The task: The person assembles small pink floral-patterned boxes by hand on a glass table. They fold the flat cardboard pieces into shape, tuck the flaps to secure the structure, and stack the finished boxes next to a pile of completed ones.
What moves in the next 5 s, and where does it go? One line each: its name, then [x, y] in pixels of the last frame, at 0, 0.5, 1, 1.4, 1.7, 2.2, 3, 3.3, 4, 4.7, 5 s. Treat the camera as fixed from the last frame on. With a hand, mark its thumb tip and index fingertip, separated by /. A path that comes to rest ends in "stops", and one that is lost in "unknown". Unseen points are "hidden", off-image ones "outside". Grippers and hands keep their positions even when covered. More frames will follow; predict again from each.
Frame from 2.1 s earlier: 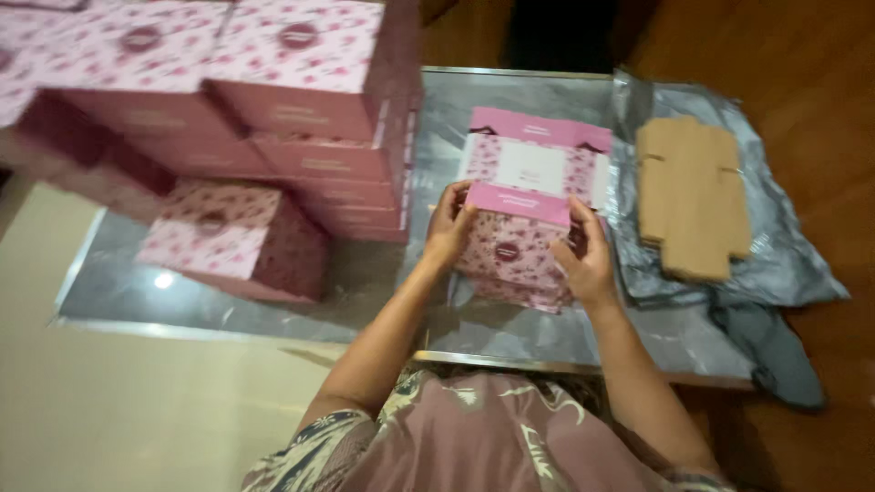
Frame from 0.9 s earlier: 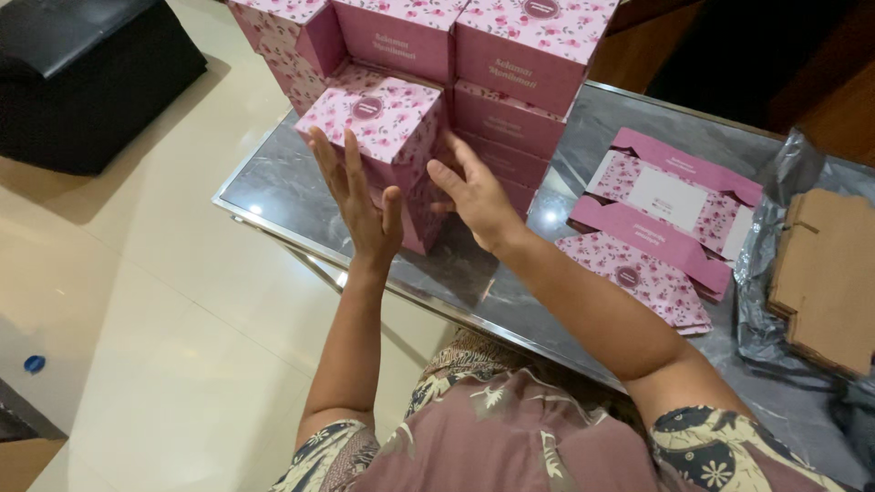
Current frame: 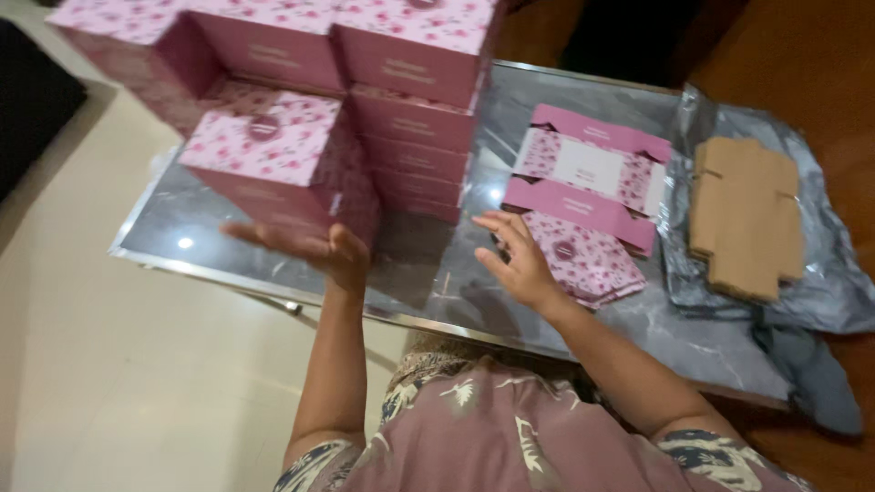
pink floral cardboard box: [582, 194] [583, 205] [617, 187] [681, 154] [578, 201] [581, 192] [588, 190] [584, 192] [587, 202] stops
left hand: [335, 232]/[260, 233] [494, 265]/[475, 227] [540, 292]/[545, 249] [546, 286]/[547, 247] [551, 289]/[532, 227] [540, 288]/[537, 246] [534, 272]/[533, 244] [532, 272]/[532, 246] [534, 287]/[537, 253] [538, 231]/[530, 215] [539, 235]/[531, 222]
right hand: [480, 256]/[478, 223] [543, 303]/[543, 264] [683, 242]/[680, 257] [699, 249]/[723, 227] [606, 288]/[621, 269] [643, 300]/[673, 272] [529, 320]/[543, 265] [557, 315]/[571, 264] [624, 306]/[625, 300] [536, 298]/[547, 250] [571, 293]/[594, 248]

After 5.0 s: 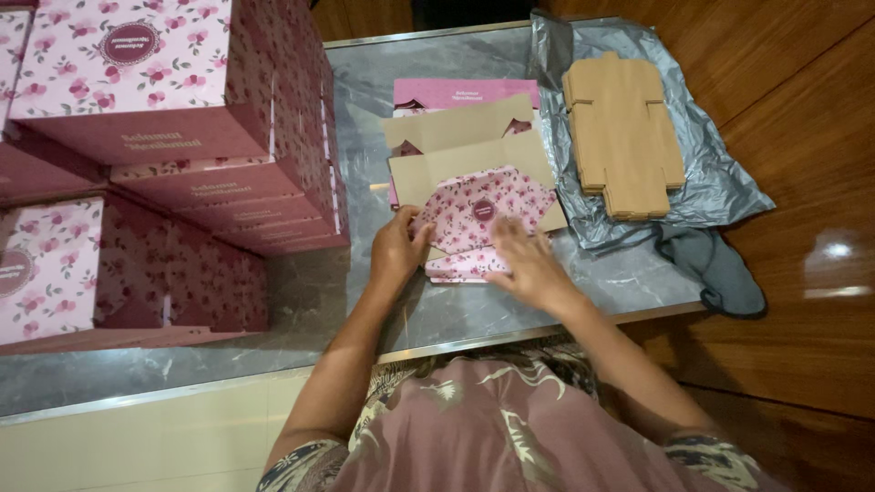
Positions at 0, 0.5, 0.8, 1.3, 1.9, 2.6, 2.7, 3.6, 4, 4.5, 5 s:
pink floral cardboard box: [472, 178] [479, 203] [465, 195] [463, 220] [463, 217] [462, 245] [457, 246] [520, 156] [476, 189] [460, 194] [453, 189]
left hand: [432, 226]/[421, 214] [396, 250]/[399, 245] [387, 237]/[381, 238] [393, 238]/[387, 241] [396, 241]/[390, 241] [399, 241]/[392, 239] [396, 237]/[394, 238] [388, 239]/[371, 212] [433, 256]/[400, 228] [368, 257]/[348, 237] [402, 256]/[392, 210]
right hand: [484, 274]/[493, 220] [596, 194]/[599, 176] [530, 156]/[539, 118] [512, 167]/[512, 160] [502, 149]/[498, 135] [500, 229]/[480, 210] [487, 259]/[468, 241] [597, 197]/[578, 185] [522, 256]/[500, 248] [607, 200]/[597, 193] [582, 185]/[546, 161]

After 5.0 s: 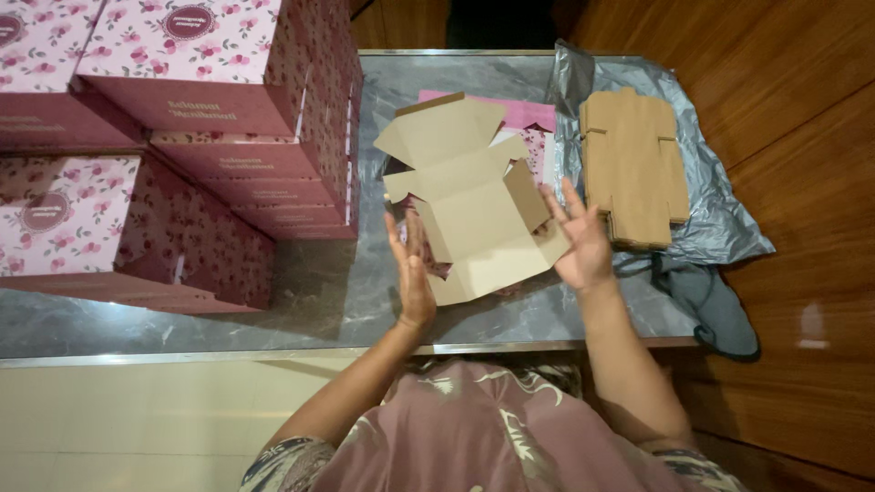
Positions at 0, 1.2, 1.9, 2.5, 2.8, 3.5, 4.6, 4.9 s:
pink floral cardboard box: [468, 198] [466, 183] [476, 186] [481, 217] [477, 211] [489, 214] [481, 175] [484, 177]
left hand: [412, 256]/[407, 212] [376, 181]/[385, 180] [465, 168]/[447, 138] [419, 180]/[396, 165] [433, 154]/[404, 133] [442, 180]/[437, 160] [477, 198]/[463, 194] [486, 202]/[477, 208]
right hand: [593, 208]/[560, 181] [547, 147]/[564, 128] [545, 117]/[532, 105] [505, 181]/[516, 156] [494, 177]/[524, 141] [562, 206]/[571, 178] [527, 263]/[532, 260] [541, 243]/[547, 241]

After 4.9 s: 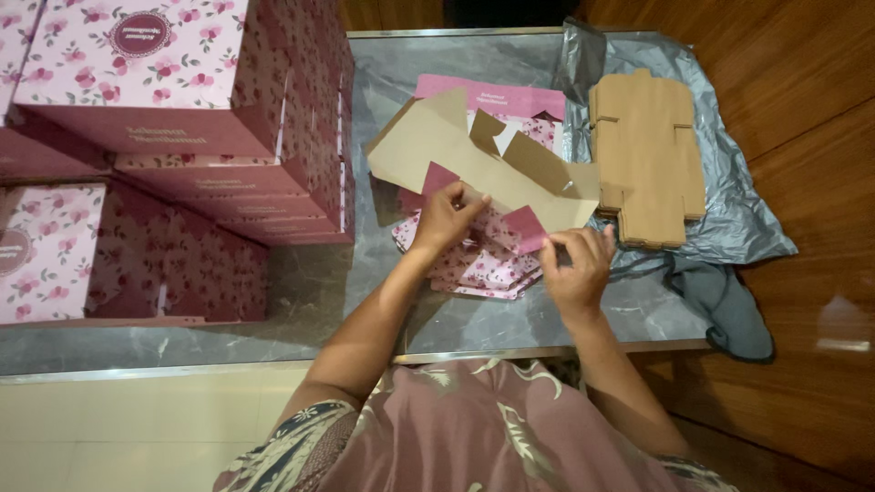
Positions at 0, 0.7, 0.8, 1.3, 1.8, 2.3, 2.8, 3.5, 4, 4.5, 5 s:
pink floral cardboard box: [485, 171] [486, 175] [486, 177] [473, 176] [484, 196] [453, 201] [466, 193] [508, 113] [509, 165] [520, 162] [518, 153]
left hand: [487, 198]/[478, 204] [493, 198]/[482, 208] [494, 199]/[483, 209] [477, 209]/[470, 212] [476, 248]/[468, 249] [483, 190]/[502, 215] [507, 203]/[516, 220] [499, 214]/[496, 211] [482, 208]/[471, 197] [500, 222]/[487, 204] [500, 235]/[489, 220]
right hand: [546, 241]/[552, 240] [545, 237]/[552, 233] [543, 237]/[552, 233] [526, 244]/[540, 228] [579, 212]/[579, 195] [558, 248]/[540, 241] [553, 246]/[546, 238] [542, 228]/[544, 205] [547, 189]/[551, 181] [523, 208]/[522, 200] [513, 220]/[507, 197]

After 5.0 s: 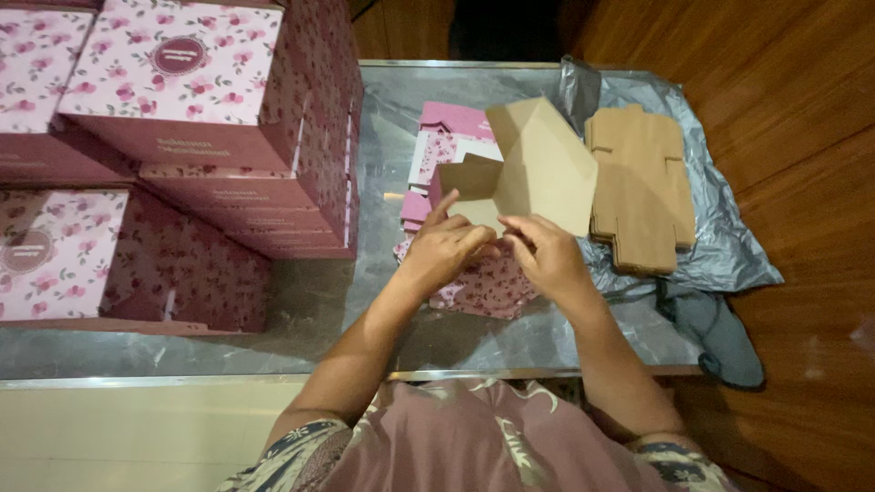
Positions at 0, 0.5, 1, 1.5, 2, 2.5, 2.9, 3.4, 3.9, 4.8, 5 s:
pink floral cardboard box: [517, 178] [533, 199] [493, 202] [486, 197] [493, 195] [497, 191] [504, 194] [498, 186] [507, 193] [507, 198] [480, 249]
left hand: [498, 254]/[488, 239] [448, 198]/[482, 182] [454, 206]/[481, 218] [466, 214]/[488, 222] [462, 215]/[485, 216] [465, 214]/[489, 218] [471, 214]/[485, 206] [498, 218]/[495, 201] [468, 211]/[489, 198] [426, 239]/[412, 211] [435, 277]/[404, 184]
right hand: [511, 240]/[506, 218] [507, 253]/[540, 217] [526, 254]/[528, 212] [525, 214]/[527, 209] [524, 221]/[535, 207] [524, 222]/[537, 204] [536, 218]/[549, 204] [540, 216]/[549, 202] [533, 208]/[544, 202] [538, 259]/[538, 228] [518, 283]/[510, 279]

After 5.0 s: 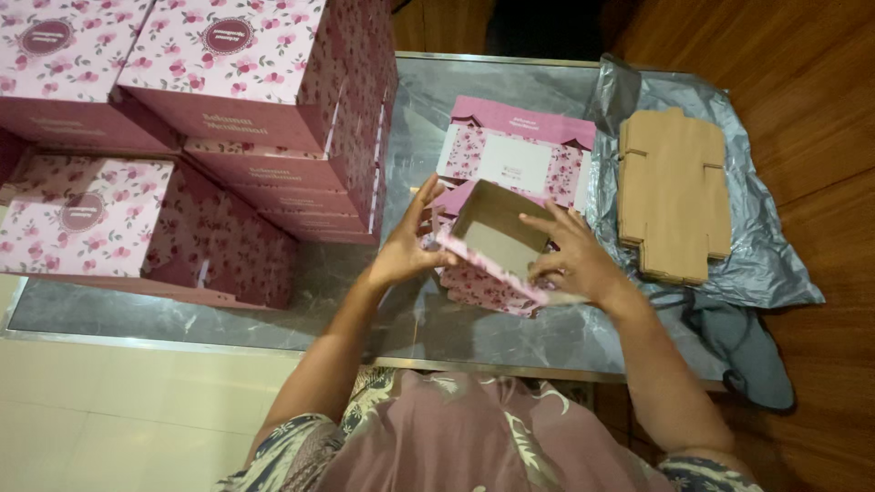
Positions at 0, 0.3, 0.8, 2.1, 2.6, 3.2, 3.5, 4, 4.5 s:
pink floral cardboard box: [503, 243] [498, 232] [503, 228] [506, 228] [530, 223] [499, 213] [499, 215] stops
left hand: [457, 268]/[431, 174] [464, 240]/[445, 187] [460, 220]/[446, 192] [461, 219]/[460, 206] [491, 248]/[466, 185] [466, 248]/[446, 179] [458, 244]/[445, 169] [473, 213]/[457, 178] [477, 222]/[462, 171]
right hand: [539, 281]/[532, 276] [580, 226]/[581, 208] [533, 250]/[570, 204] [542, 241]/[564, 209] [567, 246]/[600, 207] [545, 260]/[577, 241] [554, 245]/[581, 210] [546, 229]/[548, 215] [543, 231]/[547, 214]

